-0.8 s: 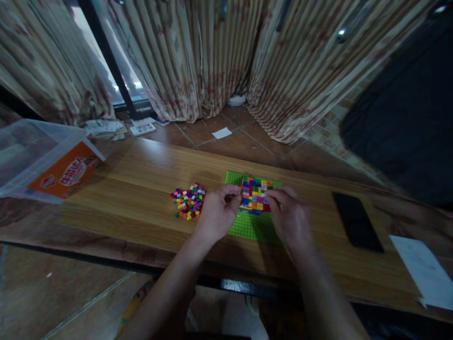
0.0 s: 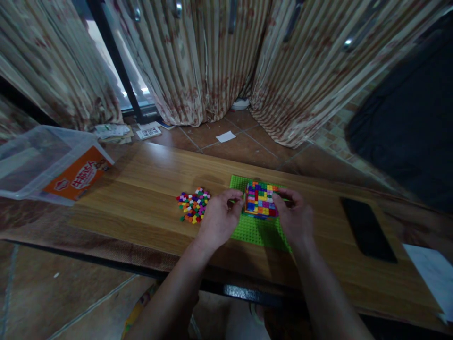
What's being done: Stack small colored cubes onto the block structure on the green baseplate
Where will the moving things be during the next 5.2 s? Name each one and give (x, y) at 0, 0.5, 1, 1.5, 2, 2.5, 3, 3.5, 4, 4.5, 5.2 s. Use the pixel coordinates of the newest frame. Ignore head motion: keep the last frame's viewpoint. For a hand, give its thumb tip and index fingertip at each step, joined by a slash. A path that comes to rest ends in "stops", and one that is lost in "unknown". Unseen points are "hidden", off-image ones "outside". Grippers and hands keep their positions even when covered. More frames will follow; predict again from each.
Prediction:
small pink cube: hidden hidden hidden hidden hidden (236, 200) (246, 207) (242, 211) (243, 210) (243, 215) (230, 214)
left hand: (241, 202)/(247, 197) (219, 191)/(222, 187) (190, 194)/(195, 194) (214, 201)/(207, 190) (207, 199)/(213, 192) (234, 211)/(243, 188) (243, 214)/(251, 206) (246, 214)/(244, 208) (253, 217)/(246, 217) (246, 219)/(247, 219) (208, 207)/(215, 209)
right hand: (274, 193)/(275, 191) (271, 194)/(275, 191) (282, 194)/(282, 192) (281, 196)/(281, 194) (281, 196)/(280, 194) (247, 208)/(244, 203) (244, 212)/(243, 208) (243, 209)/(241, 213) (246, 209)/(243, 214) (246, 210)/(246, 217) (219, 216)/(218, 220)

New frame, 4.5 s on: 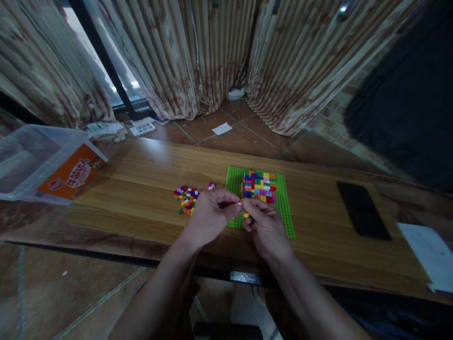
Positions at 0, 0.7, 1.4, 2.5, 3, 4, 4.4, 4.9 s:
small pink cube: (240, 203) (227, 204) (218, 204) hidden hidden hidden hidden hidden
small yellow cube: (246, 215) hidden hidden (212, 224) (226, 204) (249, 196) hidden hidden
small green cube: hidden hidden hidden hidden (229, 205) (253, 195) (265, 190) (270, 185)
left hand: (243, 208)/(244, 207) (205, 199)/(212, 201) (202, 195)/(212, 198) (192, 184)/(197, 183) (225, 205)/(227, 202) (231, 201)/(233, 197) (210, 195)/(220, 194) (203, 191)/(210, 197)
right hand: (242, 198)/(243, 205) (217, 206)/(215, 211) (215, 208)/(211, 201) (208, 215)/(206, 213) (229, 205)/(228, 198) (255, 195)/(254, 187) (263, 194)/(265, 185) (273, 188)/(269, 186)

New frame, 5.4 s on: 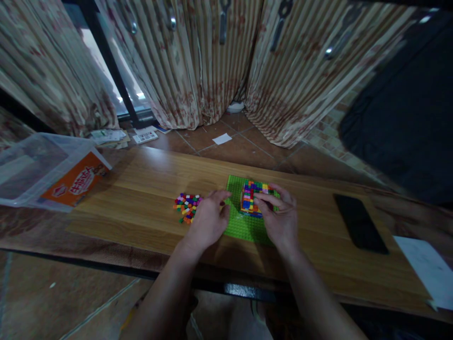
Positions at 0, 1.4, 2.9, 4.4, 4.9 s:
left hand: (225, 206)/(233, 198) (232, 207)/(240, 195) (244, 211)/(247, 198) (245, 218)/(252, 204) (226, 205)/(235, 197)
right hand: (258, 198)/(254, 196) (263, 204)/(260, 201) (265, 201)/(258, 201) (262, 201)/(256, 203) (276, 200)/(273, 198)

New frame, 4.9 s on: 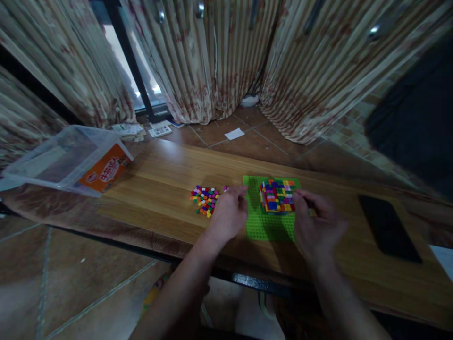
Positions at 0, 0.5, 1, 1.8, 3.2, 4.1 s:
left hand: (241, 199)/(250, 191) (212, 204)/(222, 202) (213, 200)/(220, 204) (221, 198)/(222, 203) (267, 209)/(260, 211) (260, 209)/(262, 201)
right hand: (295, 197)/(291, 194) (291, 197)/(297, 192) (277, 201)/(287, 198) (277, 201)/(287, 197) (268, 214)/(261, 208) (271, 200)/(265, 198)

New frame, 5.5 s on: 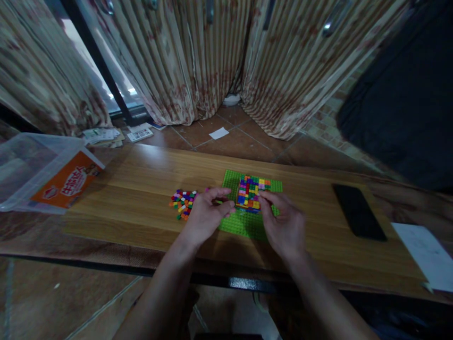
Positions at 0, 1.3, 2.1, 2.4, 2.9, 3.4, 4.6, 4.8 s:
small green cube: hidden hidden hidden hidden hidden hidden (224, 210) (235, 213)
small orange cube: hidden hidden hidden hidden hidden hidden (215, 211) (227, 212)
left hand: (236, 204)/(234, 194) (248, 211)/(247, 197) (238, 207)/(243, 201) (238, 207)/(243, 201) (238, 210)/(243, 203) (183, 195)/(191, 190) (214, 215)/(215, 217) (227, 217)/(227, 218)
right hand: (261, 200)/(254, 197) (247, 214)/(243, 212) (255, 198)/(251, 198) (255, 199)/(251, 200) (255, 203)/(251, 204) (260, 204)/(257, 199) (234, 217)/(233, 205) (234, 216)/(233, 214)

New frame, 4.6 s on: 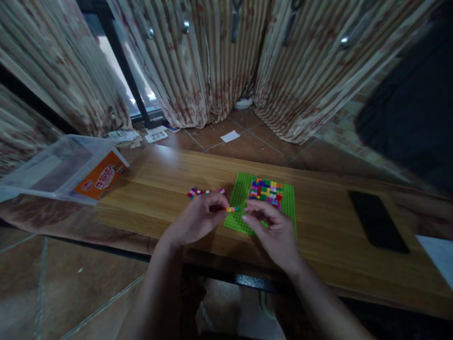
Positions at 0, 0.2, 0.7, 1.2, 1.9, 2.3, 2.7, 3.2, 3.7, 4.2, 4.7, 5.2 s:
small green cube: (237, 209) (248, 212) (249, 213) hidden hidden (252, 233) (249, 238) (250, 242) (251, 241) (249, 235) (245, 232) (242, 229)
small orange cube: (229, 210) (240, 211) (240, 212) (243, 214) (246, 221) (247, 225) (245, 229) (246, 232) (246, 231) (244, 227) (241, 225) (239, 223)
small white cube: hidden hidden hidden hidden hidden hidden hidden hidden hidden (229, 211) (241, 218) (238, 216)
left hand: (228, 213)/(228, 215) (240, 215)/(240, 217) (244, 216)/(246, 219) (245, 218)/(246, 219) (250, 223)/(245, 221) (250, 222)/(250, 223) (241, 217)/(240, 224) (191, 213)/(193, 215) (196, 207)/(199, 207) (229, 214)/(227, 217) (245, 221)/(243, 224) (198, 205)/(195, 207)
right hand: (247, 216)/(246, 205) (247, 215)/(245, 213) (248, 215)/(248, 216) (245, 213)/(246, 218) (247, 216)/(247, 221) (249, 216)/(246, 217) (243, 216)/(242, 224) (243, 217)/(240, 228) (242, 217)/(241, 228) (240, 214)/(238, 220) (244, 213)/(245, 220) (239, 209)/(236, 209)

